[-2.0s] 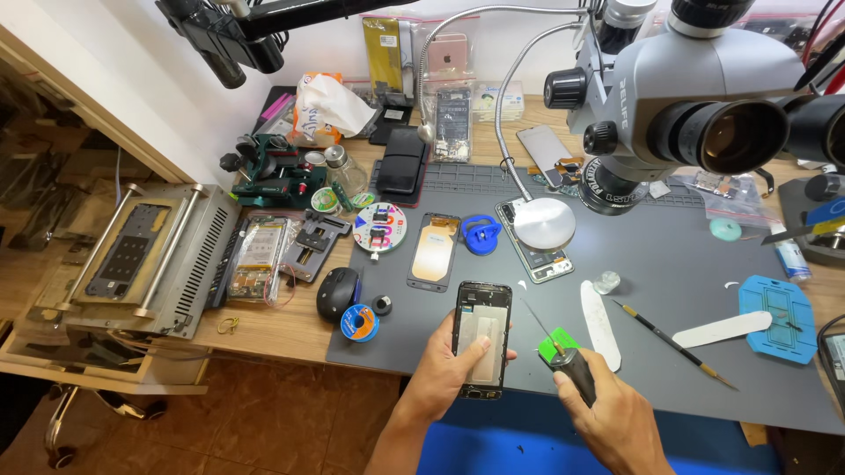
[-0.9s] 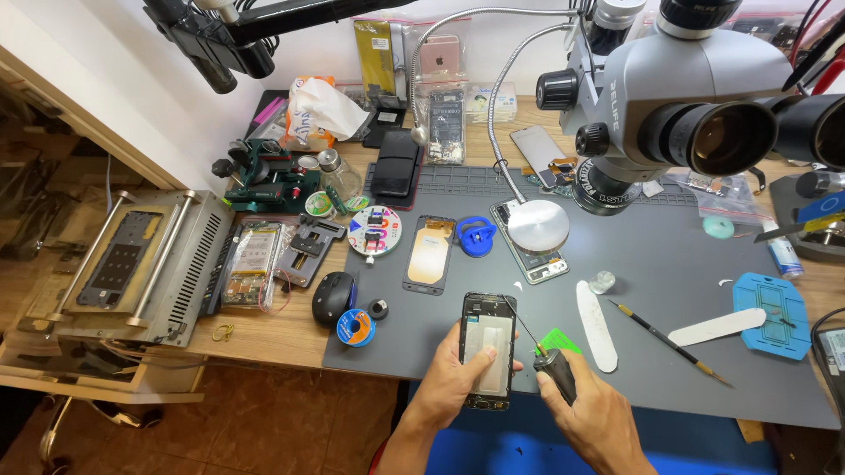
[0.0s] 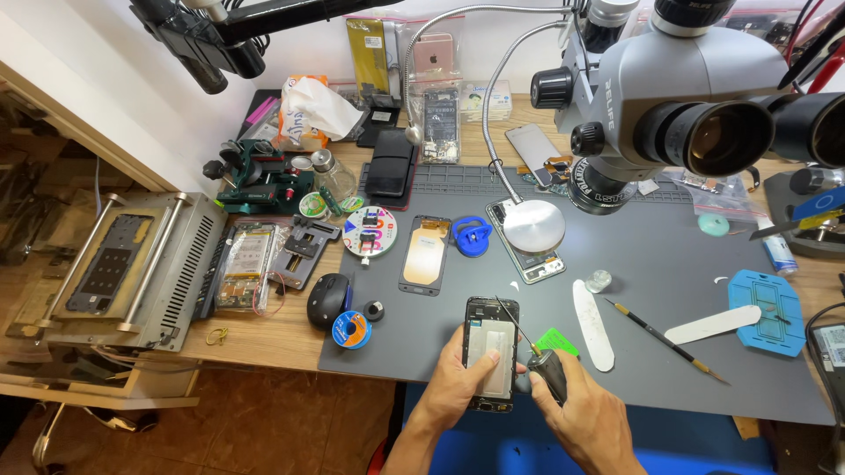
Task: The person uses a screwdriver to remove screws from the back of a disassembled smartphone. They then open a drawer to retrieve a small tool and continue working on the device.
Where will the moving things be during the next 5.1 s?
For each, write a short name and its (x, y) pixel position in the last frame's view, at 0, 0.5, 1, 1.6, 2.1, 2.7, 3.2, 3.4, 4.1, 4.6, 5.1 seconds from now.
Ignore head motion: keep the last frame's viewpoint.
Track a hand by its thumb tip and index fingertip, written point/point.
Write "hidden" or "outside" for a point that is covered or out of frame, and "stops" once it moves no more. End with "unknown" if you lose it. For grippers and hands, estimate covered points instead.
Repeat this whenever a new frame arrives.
black smartphone frame with silver plate: (490, 355) (469, 344) (467, 345) (467, 343) (465, 341) (465, 336) stops
black electric screwdriver: (551, 376) (568, 380) (569, 381) (570, 381) (567, 386) (569, 401) (569, 396) (569, 396) (569, 396) (569, 398) (567, 409)
left hand: (500, 349)/(503, 331) (476, 343)/(479, 327) (474, 342)/(478, 327) (473, 342)/(477, 326) (473, 339)/(477, 323) (472, 334)/(473, 313) (472, 336)/(475, 318) (462, 331)/(478, 320) stops
right hand: (534, 379)/(550, 357) (553, 385)/(568, 365) (552, 386)/(569, 367) (554, 387)/(569, 366) (552, 394)/(568, 370) (555, 413)/(562, 385) (554, 409)/(567, 392) (556, 411)/(567, 388) (556, 409)/(569, 385) (556, 411)/(568, 387) (556, 421)/(566, 394)

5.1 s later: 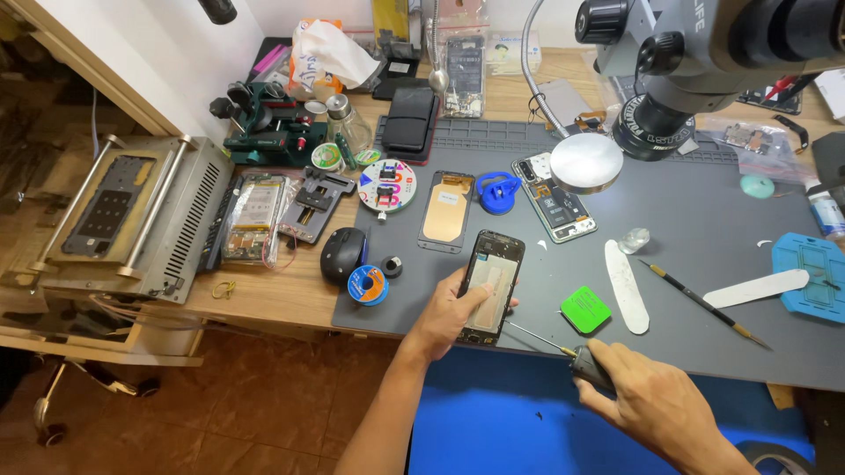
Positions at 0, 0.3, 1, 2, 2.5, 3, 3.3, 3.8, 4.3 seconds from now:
black electric screwdriver: (595, 371) (593, 377) (598, 384) (594, 321) (596, 320) (592, 319) (591, 318) (591, 322) (597, 324)
left hand: (493, 284)/(505, 274) (491, 282)/(503, 272) (480, 275)/(493, 261) (463, 260)/(512, 267) (467, 261)/(514, 272) (468, 264)/(512, 275) (468, 263)/(515, 276) (472, 268)/(519, 286) (467, 264)/(516, 276)
right hand: (583, 383)/(594, 356) (580, 390)/(593, 368) (586, 399)/(590, 362) (578, 330)/(594, 300) (580, 329)/(592, 299) (577, 329)/(591, 299) (579, 330)/(589, 299) stops

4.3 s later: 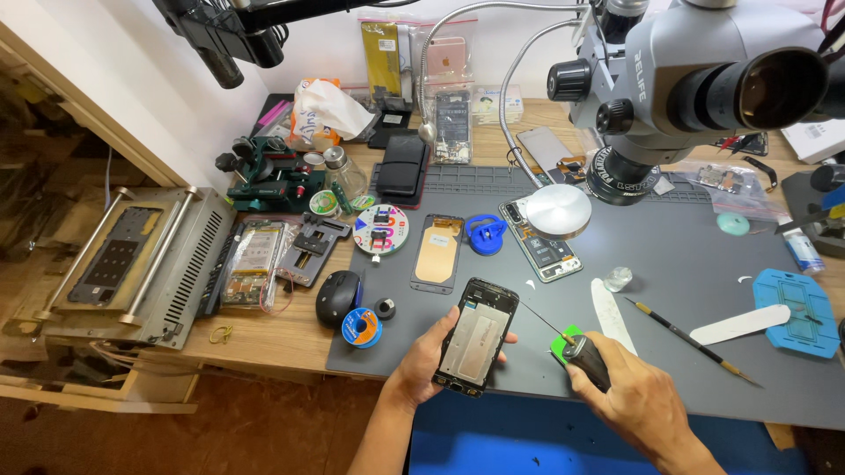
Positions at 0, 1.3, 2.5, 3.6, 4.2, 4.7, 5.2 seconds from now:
black electric screwdriver: (588, 363) (680, 364) (679, 383) stops
small clear bottle: (617, 278) (617, 278) (617, 278) (617, 278) (666, 228) stops
left hand: (456, 306)/(505, 317) (440, 302)/(490, 311) (443, 301)/(490, 308) (445, 302)/(497, 313) (440, 301)/(493, 311) (472, 310)/(480, 319) (479, 323)/(489, 299)
right hand: (575, 373)/(584, 341) (678, 385)/(682, 349) (660, 470)/(654, 450) (637, 451)/(623, 446) (663, 223)/(671, 220) (632, 321)/(638, 309) (606, 277)/(606, 282)

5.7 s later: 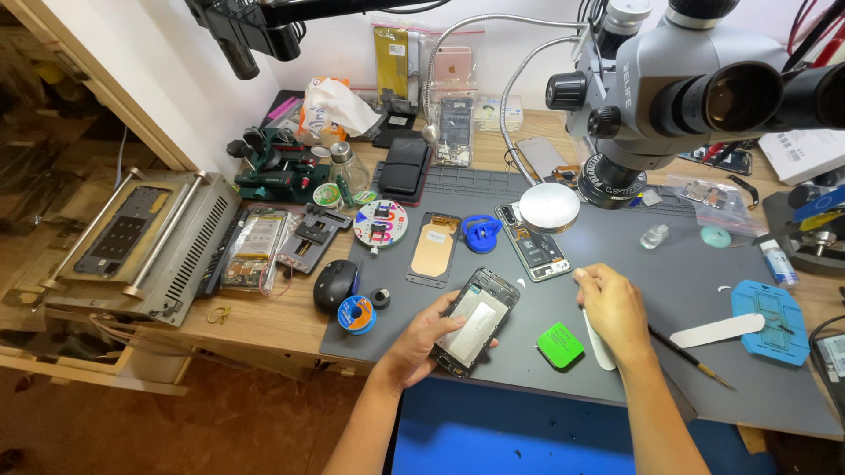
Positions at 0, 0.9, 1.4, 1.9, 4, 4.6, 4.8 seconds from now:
black electric screwdriver: (673, 391) (673, 391) (673, 391) (673, 391) (673, 391) (624, 369) (631, 368)
left hand: (468, 320)/(481, 293) (469, 323)/(487, 291) (470, 327)/(483, 285) (469, 327)/(482, 285) (483, 317)/(491, 302) (543, 331)/(546, 315) (543, 350)/(544, 347)
right hand: (582, 275)/(576, 284) (629, 311)/(614, 304) (594, 286)/(593, 286) (569, 290)/(570, 290) (560, 443)/(558, 435) (606, 374)/(619, 339) (621, 379)/(627, 344)

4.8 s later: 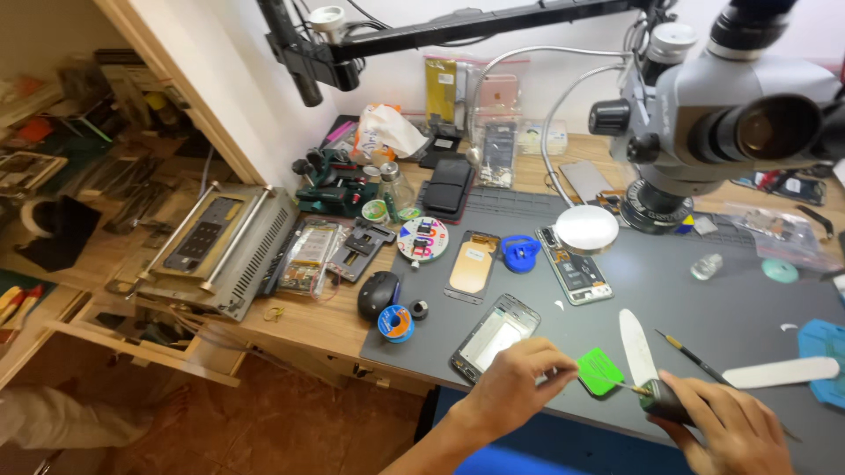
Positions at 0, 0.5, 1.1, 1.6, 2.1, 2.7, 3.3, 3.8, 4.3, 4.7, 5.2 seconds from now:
black smartphone frame with silver plate: (495, 339) (495, 339) (495, 339) (495, 339) (495, 339) (518, 352) (558, 404) (487, 346) (447, 322) (456, 324) (454, 328)
black electric screwdriver: (669, 402) (679, 425) (741, 422) (722, 428) (732, 427) (652, 447) (648, 450) (608, 459) (603, 464) (598, 467) (586, 463)
left hand: (574, 375)/(574, 371) (575, 441)/(566, 440) (595, 455)/(563, 460) (550, 391)/(512, 366) (489, 380)/(465, 316) (503, 398)/(491, 316) (523, 437)/(490, 308) (502, 351)/(508, 326) (460, 321)/(463, 294) (471, 329)/(477, 303) (472, 336)/(471, 300)
right hand: (661, 416)/(668, 379) (692, 431)/(676, 397) (725, 433)/(743, 393) (707, 452)/(715, 391) (698, 440)/(720, 395) (623, 425)/(617, 427) (638, 426)/(622, 410) (580, 447)/(566, 422) unknown

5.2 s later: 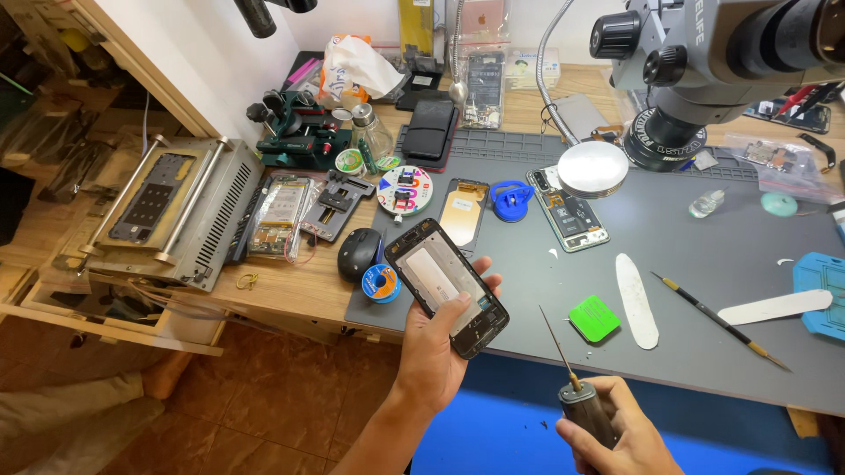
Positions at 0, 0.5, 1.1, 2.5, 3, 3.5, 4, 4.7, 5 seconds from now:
black smartphone frame with silver plate: (446, 286) (453, 291) (467, 297) (466, 298) (464, 300) (470, 308) stops
black electric screwdriver: (589, 416) (592, 417) (584, 430) (579, 439) (584, 441) stops
left hand: (467, 294)/(464, 255) (469, 295)/(472, 255) (436, 271)/(486, 261) (437, 271)/(488, 262) (433, 271)/(494, 269) (442, 274)/(504, 279) stops
right hand: (561, 424)/(568, 392) (580, 417)/(573, 386) (569, 442)/(572, 396) (565, 458)/(565, 404) (568, 463)/(566, 410) stops

